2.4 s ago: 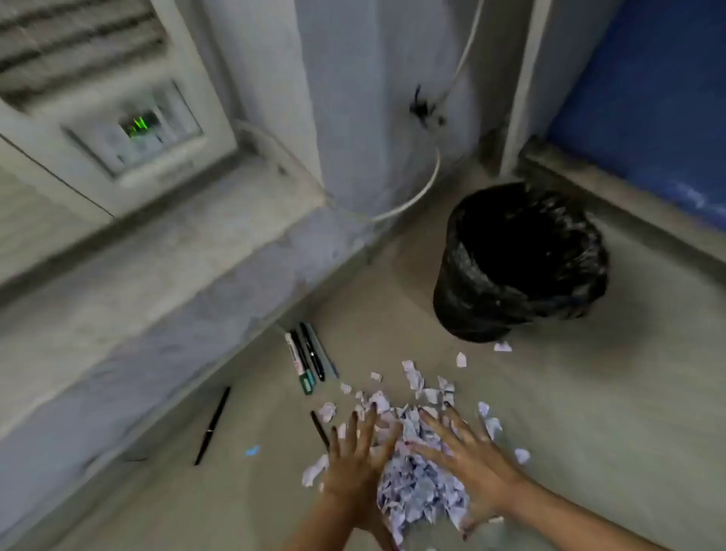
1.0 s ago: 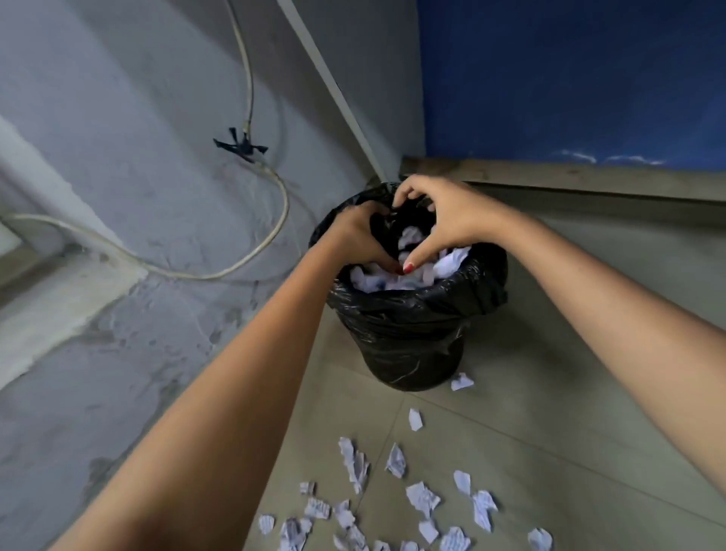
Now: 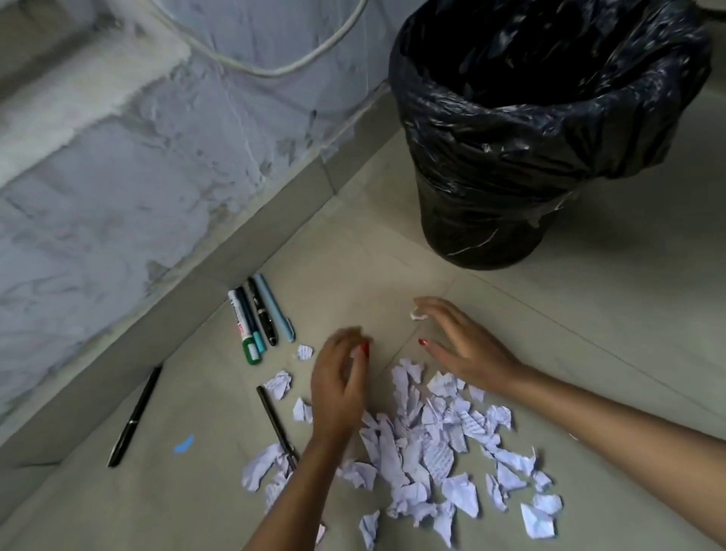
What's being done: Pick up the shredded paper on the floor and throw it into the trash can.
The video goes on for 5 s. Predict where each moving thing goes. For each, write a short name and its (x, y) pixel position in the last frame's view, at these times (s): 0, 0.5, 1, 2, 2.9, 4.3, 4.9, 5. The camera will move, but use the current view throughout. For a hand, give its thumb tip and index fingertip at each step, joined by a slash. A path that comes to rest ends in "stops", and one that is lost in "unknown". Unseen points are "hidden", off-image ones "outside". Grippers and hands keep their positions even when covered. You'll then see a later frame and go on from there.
bunch of shredded paper: (431, 443) (418, 456) (435, 487) (413, 474) outside hidden hidden hidden
small bunch of paper scraps: (270, 471) (270, 471) (270, 471) (270, 471) (270, 471) (270, 471) (289, 482) (291, 477)
small bunch of paper scraps: hidden hidden hidden hidden hidden (312, 273) (334, 431) (312, 442)
left hand: (363, 346)/(370, 334) (337, 372)/(340, 348) (415, 444)/(415, 404) (413, 495)/(399, 433) (517, 17)/outside (215, 387)/(190, 368) (282, 500)/(269, 451) (285, 492)/(266, 447)
right hand: (420, 338)/(413, 315) (426, 363)/(414, 334) (428, 423)/(420, 390) (413, 484)/(397, 444) (532, 37)/outside (320, 295)/(300, 273) (304, 453)/(304, 414) (302, 468)/(295, 427)

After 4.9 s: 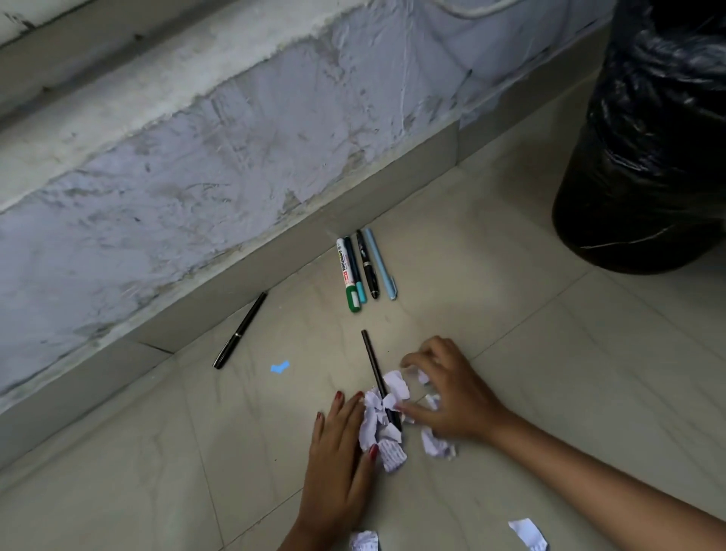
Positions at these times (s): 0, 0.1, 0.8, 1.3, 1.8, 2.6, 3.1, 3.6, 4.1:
small bunch of paper scraps: (379, 426) (379, 421) (411, 462) (412, 471) (442, 408) (452, 407) (503, 339) (484, 357) (466, 367)
small bunch of paper scraps: (429, 392) (402, 397) (430, 422) (451, 440) (486, 436) (497, 513) (534, 428) (502, 483) (496, 467)
left hand: (375, 439)/(366, 392) (377, 433)/(363, 388) (398, 454)/(405, 445) (421, 495)/(412, 475) (444, 419)/(434, 420) (464, 417)/(447, 419) (512, 339)/(520, 369) (491, 356)/(497, 382) (476, 360)/(482, 391)
right hand: (398, 403)/(399, 368) (391, 417)/(387, 379) (418, 473)/(406, 425) (464, 426)/(451, 431) (509, 449)/(485, 439) (509, 527)/(505, 522) (555, 452)/(548, 441) (542, 483)/(534, 490) (506, 484)/(495, 465)

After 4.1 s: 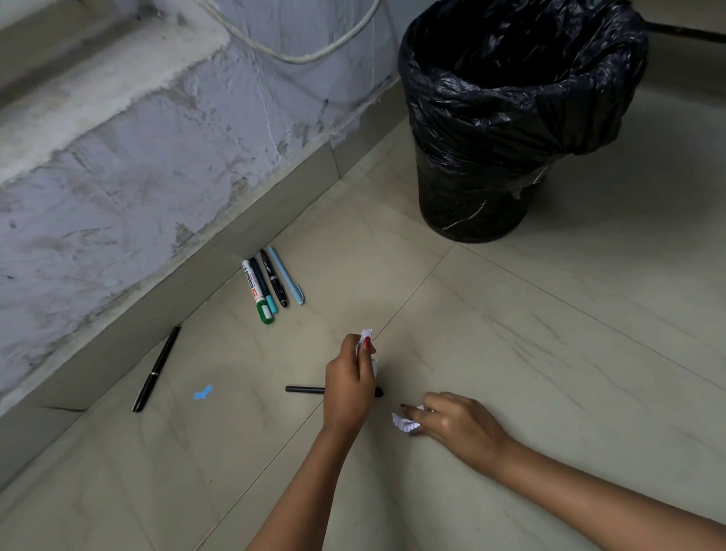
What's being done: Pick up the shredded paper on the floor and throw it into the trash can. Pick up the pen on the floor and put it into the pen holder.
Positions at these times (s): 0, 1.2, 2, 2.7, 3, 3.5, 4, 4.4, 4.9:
small bunch of paper scraps: (366, 344) (447, 121) hidden hidden hidden hidden hidden hidden hidden
small bunch of paper scraps: (406, 421) (514, 146) hidden hidden hidden hidden hidden hidden hidden
single paper scrap: hidden (470, 369) (470, 369) (481, 213) (489, 102) hidden hidden hidden hidden
left hand: (366, 335)/(373, 358) (445, 105)/(460, 143) outside/(527, 14) (441, 288)/(428, 257) (453, 336)/(444, 297) (449, 335)/(434, 297) (439, 334)/(431, 303) (304, 71)/(321, 61) unknown
right hand: (416, 433)/(406, 420) (481, 150)/(514, 154) (594, 55)/(577, 40) (484, 383)/(468, 392) (511, 122)/(491, 108) (453, 327)/(446, 299) (460, 356)/(456, 336) (368, 161)/(383, 172) unknown

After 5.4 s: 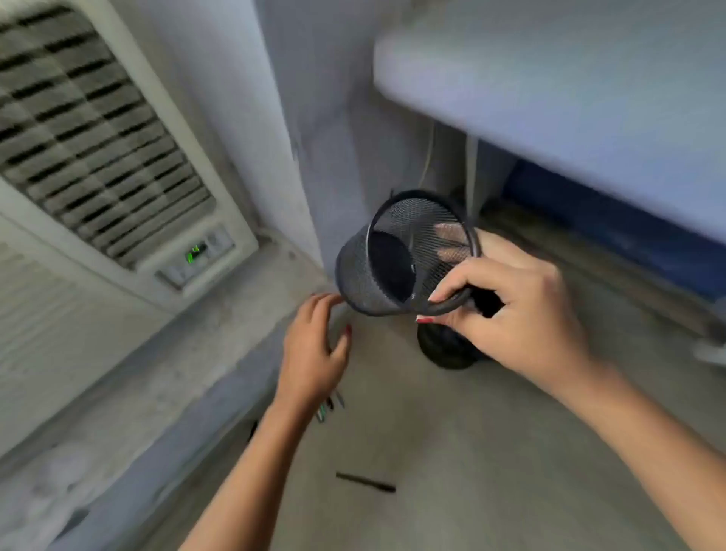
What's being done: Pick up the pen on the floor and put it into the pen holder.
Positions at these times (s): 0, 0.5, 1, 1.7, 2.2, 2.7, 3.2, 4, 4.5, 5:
black mesh pen holder: (406, 257) (382, 423) (380, 430) stops
slim black pen: (365, 482) (369, 481) (365, 485) (364, 409) stops
light blue pen: (339, 398) (339, 398) (339, 398) (362, 389) (382, 416) (374, 424) stops
white marker with green cap: (320, 415) (320, 415) (320, 415) (320, 415) (321, 414) (330, 419) (333, 431) (368, 422) stops
dark pen with teal cap: (313, 392) (313, 392) (313, 392) (313, 392) (313, 392) (313, 392) (313, 392) (313, 392) (298, 397) (342, 404)
glossy black pen with gold trim: (330, 403) (330, 403) (330, 403) (330, 403) (330, 403) (330, 403) (336, 388) hidden hidden hidden
black pen with silver band: (251, 451) (251, 451) (251, 451) (251, 451) (251, 451) (251, 451) (251, 451) (251, 451) (252, 434) (299, 424)
left hand: (353, 327)/(347, 298) (361, 483)/(364, 455) (344, 471)/(356, 463) (371, 416)/(373, 414) (322, 393)/(322, 379) (319, 418)/(317, 418) (326, 429)/(326, 423) (343, 418)/(355, 403) (253, 458)/(243, 448) (286, 409)/(291, 404)
right hand: (416, 313)/(433, 304) (393, 445)/(390, 433) (346, 384)/(337, 376) (378, 373)/(379, 376) (387, 402)/(386, 402) (353, 384)/(350, 382) (347, 388)/(346, 389) (377, 410)/(372, 398) (317, 407)/(312, 398) (346, 402)/(344, 407)

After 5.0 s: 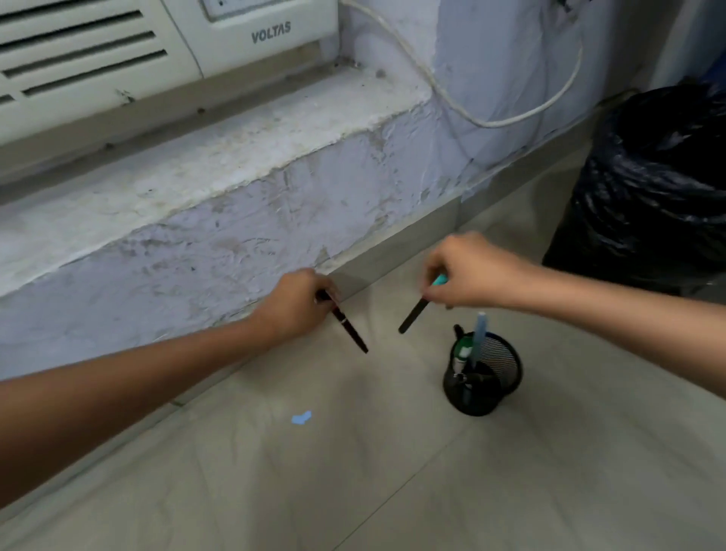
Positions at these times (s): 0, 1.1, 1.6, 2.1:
black mesh pen holder: (482, 374) (486, 366) (509, 297) hidden
slim black pen: (458, 334) (456, 335) (482, 264) hidden
light blue pen: (478, 341) (473, 344) (507, 283) hidden
white marker with green cap: (462, 356) (458, 353) (473, 293) hidden
dark pen with teal cap: (422, 303) (488, 336) (528, 273) hidden
black pen with silver band: (343, 320) (463, 369) (469, 293) hidden
left hand: (327, 297)/(336, 295) (440, 423)/(432, 381) (436, 409)/(427, 376) unknown
right hand: (434, 289)/(428, 298) (482, 408)/(470, 332) (490, 353)/(498, 265) unknown

